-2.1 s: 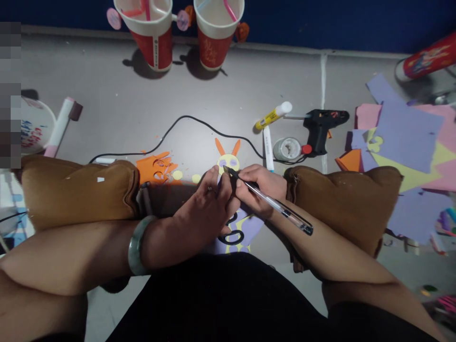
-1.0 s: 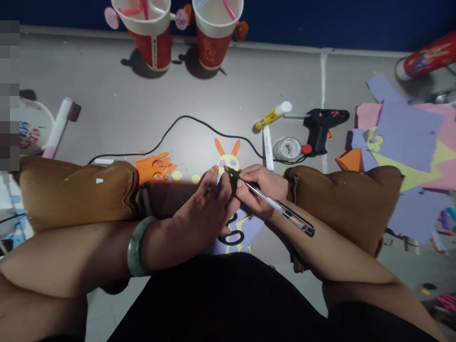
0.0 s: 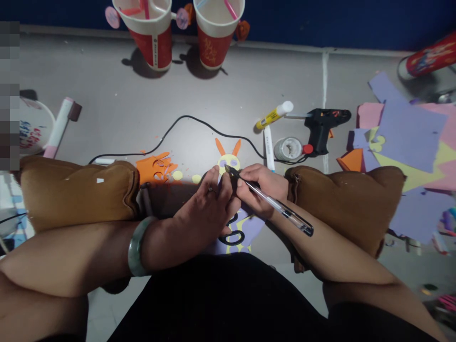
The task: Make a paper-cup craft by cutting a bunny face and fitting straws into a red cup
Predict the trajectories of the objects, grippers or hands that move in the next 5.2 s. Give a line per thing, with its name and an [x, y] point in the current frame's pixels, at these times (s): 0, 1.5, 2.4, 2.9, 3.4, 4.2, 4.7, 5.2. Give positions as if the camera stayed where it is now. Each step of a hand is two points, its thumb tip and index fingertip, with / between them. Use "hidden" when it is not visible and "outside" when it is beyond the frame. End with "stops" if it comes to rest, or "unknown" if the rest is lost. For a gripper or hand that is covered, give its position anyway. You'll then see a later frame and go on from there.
clear pen with black grip: [271, 201] [270, 200] [270, 200] [271, 200] [288, 199] [283, 198] stops
right hand: [238, 182]/[240, 183] [239, 181]/[240, 182] [240, 180]/[241, 182] [239, 182]/[242, 182] [250, 178]/[253, 177] [247, 177]/[250, 178] stops

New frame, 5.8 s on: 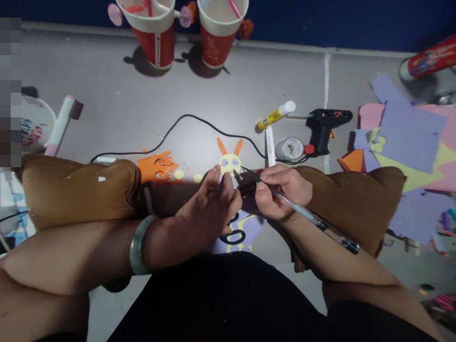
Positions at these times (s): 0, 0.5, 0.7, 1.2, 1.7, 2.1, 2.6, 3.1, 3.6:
clear pen with black grip: [296, 208] [287, 200] [285, 198] [284, 198] [294, 208] [287, 203] [283, 197] [275, 202] [272, 198]
right hand: [255, 182]/[261, 182] [251, 178]/[252, 178] [250, 177]/[252, 178] [248, 177]/[251, 178] [251, 182]/[259, 182] [250, 180]/[253, 181] [248, 178]/[250, 177] [242, 182]/[245, 184] [239, 180]/[240, 181]

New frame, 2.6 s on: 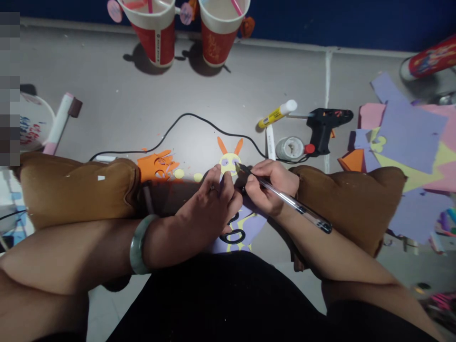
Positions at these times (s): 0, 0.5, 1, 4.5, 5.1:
clear pen with black grip: [284, 197] [275, 201] [272, 198] [293, 237] [282, 197]
right hand: [248, 177]/[251, 177] [242, 182]/[245, 183] [239, 180]/[241, 180] [248, 202]/[256, 206] [249, 177]/[252, 177]

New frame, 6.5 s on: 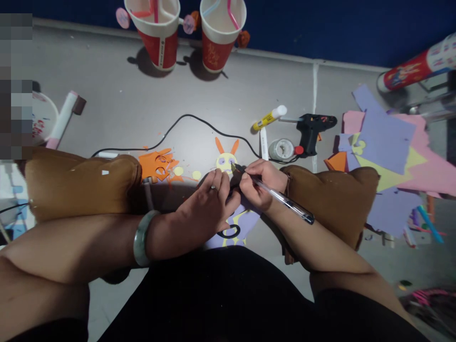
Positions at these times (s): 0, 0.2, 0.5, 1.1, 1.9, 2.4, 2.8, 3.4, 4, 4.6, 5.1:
right hand: [244, 175]/[246, 175] [243, 175]/[246, 176] [245, 175]/[247, 176] [244, 175]/[246, 175] [243, 175]/[246, 174] [244, 174]/[247, 174] [244, 176]/[246, 176] [235, 176]/[238, 178] stops

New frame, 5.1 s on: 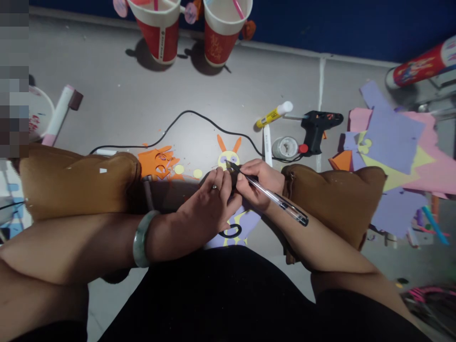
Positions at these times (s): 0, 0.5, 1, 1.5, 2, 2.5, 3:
clear pen with black grip: [267, 193] [277, 192] [277, 192] [290, 197] [303, 183] [316, 187] [324, 197]
left hand: [227, 221]/[236, 187] [227, 221]/[236, 185] [225, 221]/[235, 186] [225, 221]/[236, 186] [227, 219]/[239, 185] [256, 282]/[237, 253] [263, 327]/[244, 287]
right hand: [238, 177]/[240, 177] [247, 174]/[251, 174] [247, 173]/[250, 173] [259, 176]/[267, 172] [276, 164]/[281, 155] [311, 156]/[296, 148] [342, 171]/[320, 149]

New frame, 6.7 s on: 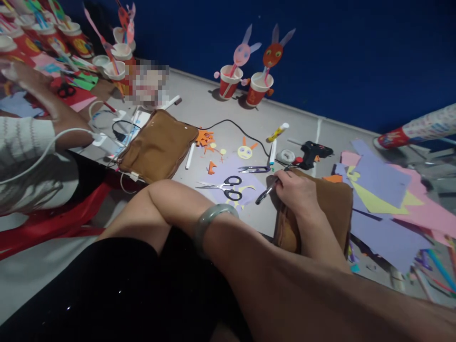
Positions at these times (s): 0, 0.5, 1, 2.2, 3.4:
clear pen with black grip: [267, 191] [267, 190] [269, 188] [274, 171] [274, 171]
right hand: [279, 180]/[276, 176] [279, 180]/[276, 175] [280, 178]/[274, 174] [240, 190]/[237, 189] [234, 174]/[234, 177]

